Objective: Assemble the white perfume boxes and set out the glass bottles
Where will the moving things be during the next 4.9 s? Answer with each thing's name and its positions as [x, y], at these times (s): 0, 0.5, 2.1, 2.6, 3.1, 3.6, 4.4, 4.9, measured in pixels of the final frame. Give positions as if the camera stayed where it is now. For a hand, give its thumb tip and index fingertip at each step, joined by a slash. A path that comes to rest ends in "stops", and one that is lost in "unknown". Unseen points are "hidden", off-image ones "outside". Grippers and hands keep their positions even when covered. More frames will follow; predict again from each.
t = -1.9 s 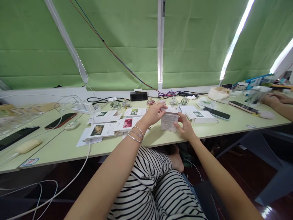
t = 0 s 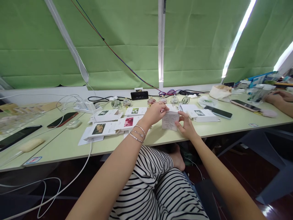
white perfume box with printed text: [171, 119] [170, 121] [134, 96] [137, 102] [137, 100] stops
white perfume box with pink flower picture: [128, 123] [128, 123] [128, 123] [128, 123] [128, 123] [142, 124] [174, 126] [170, 128]
left hand: [166, 111]/[169, 111] [164, 112]/[169, 113] [164, 144]/[170, 140] [164, 145]/[164, 144] [162, 139]/[160, 143] [135, 130]/[140, 114] [171, 139]/[170, 123] [169, 140]/[168, 119]
right hand: [176, 122]/[178, 113] [175, 122]/[178, 114] [133, 93]/[135, 87] [134, 101]/[139, 96] [157, 123]/[154, 119] [169, 133]/[166, 132] [182, 120]/[179, 117] [181, 128]/[177, 122]

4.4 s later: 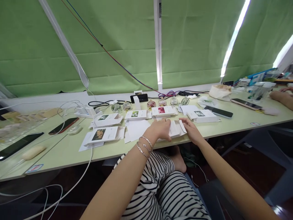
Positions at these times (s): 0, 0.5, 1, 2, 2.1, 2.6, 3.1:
right hand: [182, 122]/[179, 119] [181, 131]/[177, 124] [179, 132]/[176, 124] [183, 142]/[176, 123] [182, 140]/[177, 122] [179, 138]/[176, 120] [181, 130]/[178, 123]

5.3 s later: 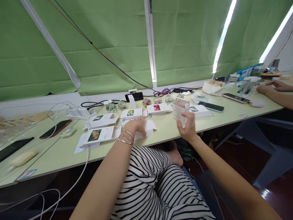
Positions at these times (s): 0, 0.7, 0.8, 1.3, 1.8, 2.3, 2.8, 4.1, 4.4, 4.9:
plain white cardboard box insert: hidden [161, 125] [162, 125] [161, 125] [162, 125] [159, 123] [157, 124] [158, 129] [155, 131] [155, 130]
right hand: [178, 121]/[180, 113] [168, 128]/[166, 121] [168, 129]/[166, 121] [167, 129]/[165, 120] [167, 129]/[164, 122] [167, 127]/[164, 122] [167, 128]/[164, 123] [164, 137]/[162, 120] stops

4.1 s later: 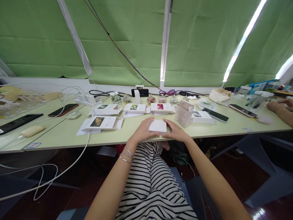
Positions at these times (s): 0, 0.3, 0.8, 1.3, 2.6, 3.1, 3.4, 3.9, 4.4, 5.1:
white perfume box with pink flower picture: [184, 114] [184, 114] [184, 114] [184, 114] [172, 112] [168, 108] [170, 115] [174, 115] [183, 111] [186, 111]
plain white cardboard box insert: [158, 126] [155, 127] [154, 126] [154, 125] [161, 113] [167, 113] [170, 112] [174, 111] hidden hidden
left hand: [159, 133]/[155, 117] [139, 114]/[142, 116] [143, 117]/[143, 117] [145, 118]/[142, 116] [170, 121]/[167, 112] [176, 120]/[163, 108] unknown
right hand: [162, 135]/[163, 119] [162, 135]/[164, 119] [161, 134]/[164, 119] [161, 133]/[165, 118] [176, 124]/[175, 117] [176, 126]/[173, 116] [176, 126]/[173, 117] [174, 124]/[176, 116] [182, 119]/[186, 117] [183, 120]/[189, 115]

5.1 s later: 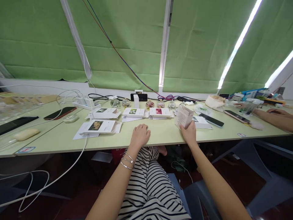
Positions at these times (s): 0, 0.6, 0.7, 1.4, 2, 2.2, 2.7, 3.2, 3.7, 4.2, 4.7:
round glass bottle with pink contents: [150, 105] [150, 105] [150, 105] [150, 105] [148, 102] [148, 101] [148, 130] stops
small gold bottle cap: hidden hidden hidden hidden hidden hidden hidden hidden [148, 108] [149, 121] [149, 120]
left hand: [149, 130]/[148, 128] [148, 131]/[148, 128] [148, 131]/[148, 128] [149, 132]/[148, 129] [150, 134]/[147, 129] [148, 132]/[140, 121] [147, 133]/[148, 127] stops
right hand: [181, 125]/[188, 120] [180, 125]/[191, 119] [180, 125]/[190, 119] [156, 111]/[157, 104] unknown

